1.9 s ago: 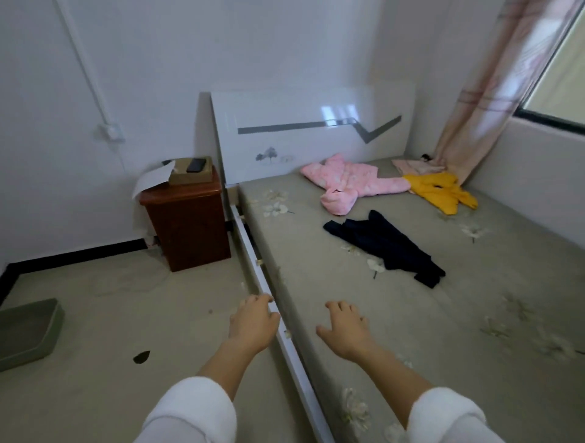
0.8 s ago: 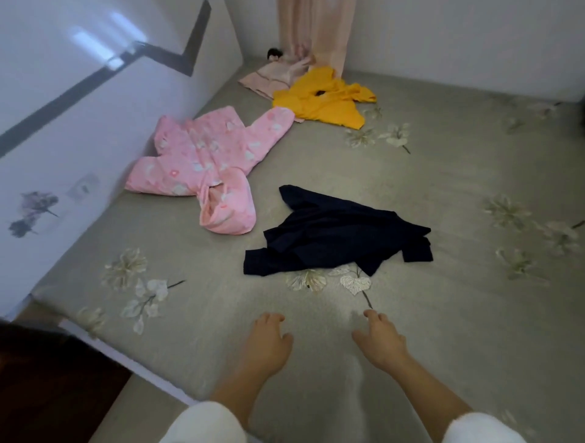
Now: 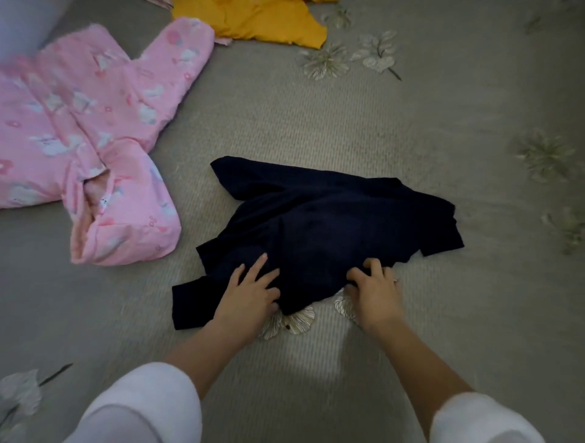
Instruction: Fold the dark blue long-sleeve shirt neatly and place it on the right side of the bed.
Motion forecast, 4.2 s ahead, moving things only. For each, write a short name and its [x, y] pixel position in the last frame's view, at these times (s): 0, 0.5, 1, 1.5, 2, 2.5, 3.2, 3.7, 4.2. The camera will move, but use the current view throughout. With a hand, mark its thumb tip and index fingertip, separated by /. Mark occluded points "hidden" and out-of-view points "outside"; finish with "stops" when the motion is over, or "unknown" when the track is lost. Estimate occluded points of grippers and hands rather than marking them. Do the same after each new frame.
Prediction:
dark blue long-sleeve shirt: [320, 236] [315, 291] [350, 382] hidden hidden hidden [431, 218] outside [335, 363]
left hand: [280, 299]/[279, 294] [279, 404]/[250, 404] unknown
right hand: [348, 280]/[348, 270] [354, 394]/[365, 414] unknown

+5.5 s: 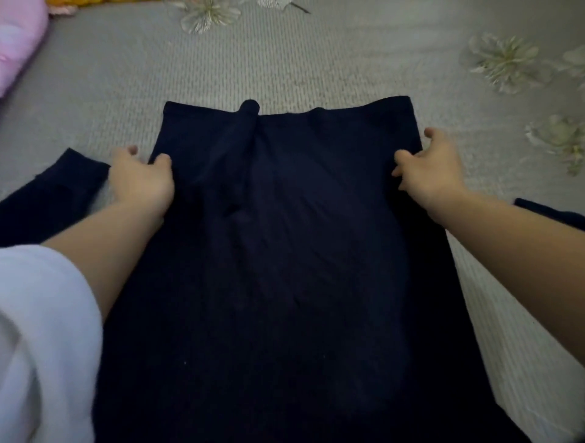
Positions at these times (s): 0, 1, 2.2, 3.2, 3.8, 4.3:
dark blue long-sleeve shirt: [288, 301] [283, 312] [420, 376] [462, 377] [412, 362] [408, 441]
left hand: [165, 154]/[133, 145] [288, 229]/[279, 188] [549, 414]/[494, 334] [577, 410]/[505, 334] outside outside
right hand: [403, 152]/[424, 129] [379, 199]/[391, 156] outside outside outside outside

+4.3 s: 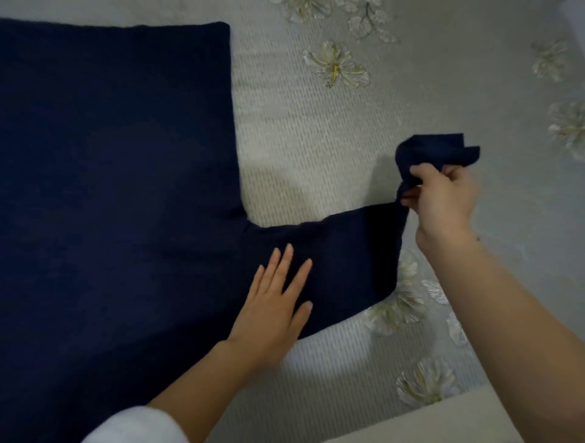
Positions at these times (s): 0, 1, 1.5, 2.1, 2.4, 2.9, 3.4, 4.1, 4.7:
dark blue long-sleeve shirt: [128, 219] [87, 237] [49, 234] outside outside outside [10, 225] outside [79, 214]
left hand: [309, 298]/[305, 255] [123, 339]/[139, 300] outside outside outside outside outside outside outside/[2, 321]
right hand: [415, 167]/[426, 170] [185, 277]/[194, 235] outside outside outside outside outside outside [130, 52]/[157, 64]

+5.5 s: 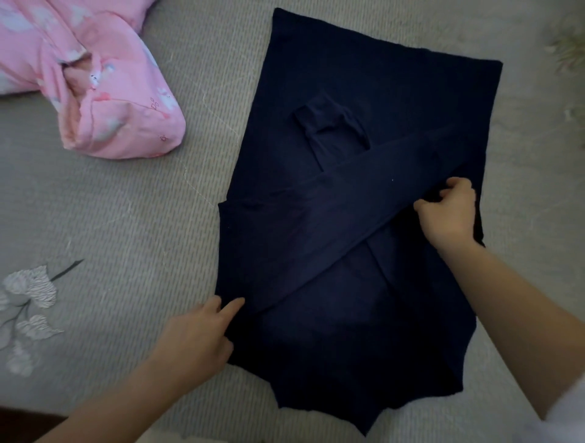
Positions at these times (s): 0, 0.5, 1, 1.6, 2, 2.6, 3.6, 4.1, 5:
dark blue long-sleeve shirt: [356, 219] [352, 223] [350, 220] [348, 260] [347, 246] [343, 210] [349, 206] [360, 230] [306, 224]
left hand: [238, 329]/[245, 287] [281, 328]/[277, 275] [274, 355]/[294, 324] [281, 425]/[270, 395] [262, 310]/[289, 310] [272, 131]/[285, 136] [247, 235]/[216, 220] [215, 267]/[207, 253] [274, 232]/[300, 231]
right hand: [416, 199]/[444, 179] [366, 339]/[384, 296] [397, 386]/[389, 345] [405, 389]/[426, 408] [428, 306]/[444, 332] [432, 134]/[427, 148] [461, 263]/[474, 279] [486, 300]/[492, 297] [350, 213]/[349, 208]

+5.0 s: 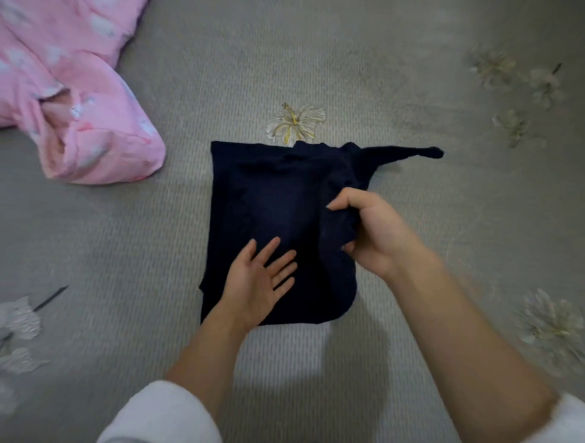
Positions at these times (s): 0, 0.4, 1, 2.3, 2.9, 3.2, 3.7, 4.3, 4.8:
dark blue long-sleeve shirt: [288, 228] [266, 230] [270, 237] [275, 285] outside hidden outside outside outside
left hand: [259, 239]/[283, 237] [207, 254]/[232, 253] [213, 283]/[197, 259] [196, 285]/[174, 259] unknown
right hand: [325, 212]/[323, 207] [234, 260]/[244, 245] [310, 258]/[318, 259] [353, 265]/[358, 251] unknown

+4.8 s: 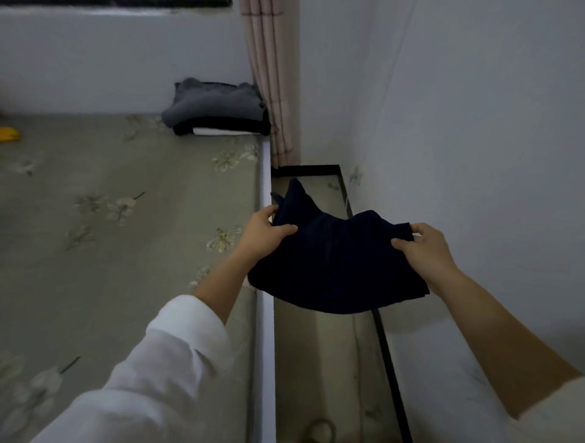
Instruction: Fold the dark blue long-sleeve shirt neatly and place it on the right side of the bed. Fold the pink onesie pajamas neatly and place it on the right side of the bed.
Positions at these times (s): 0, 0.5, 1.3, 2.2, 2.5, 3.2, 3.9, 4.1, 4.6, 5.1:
dark blue long-sleeve shirt: [336, 260] [305, 156] [262, 91] [214, 78] [216, 94] [218, 95] [218, 95] [218, 95] hidden hidden
left hand: [296, 225]/[291, 210] [269, 126]/[263, 119] [231, 69]/[232, 68] [179, 52]/[178, 53] [201, 84]/[191, 82] [212, 89]/[202, 90] [217, 118]/[204, 125] [195, 144]/[180, 154] [121, 383]/[95, 411] outside
right hand: [391, 238]/[393, 229] [344, 131]/[346, 125] [285, 66]/[285, 64] [238, 65]/[240, 62] [236, 87]/[248, 86] [241, 88]/[242, 84] [238, 114]/[230, 112] [222, 135]/[211, 133] [158, 310]/[133, 305] outside

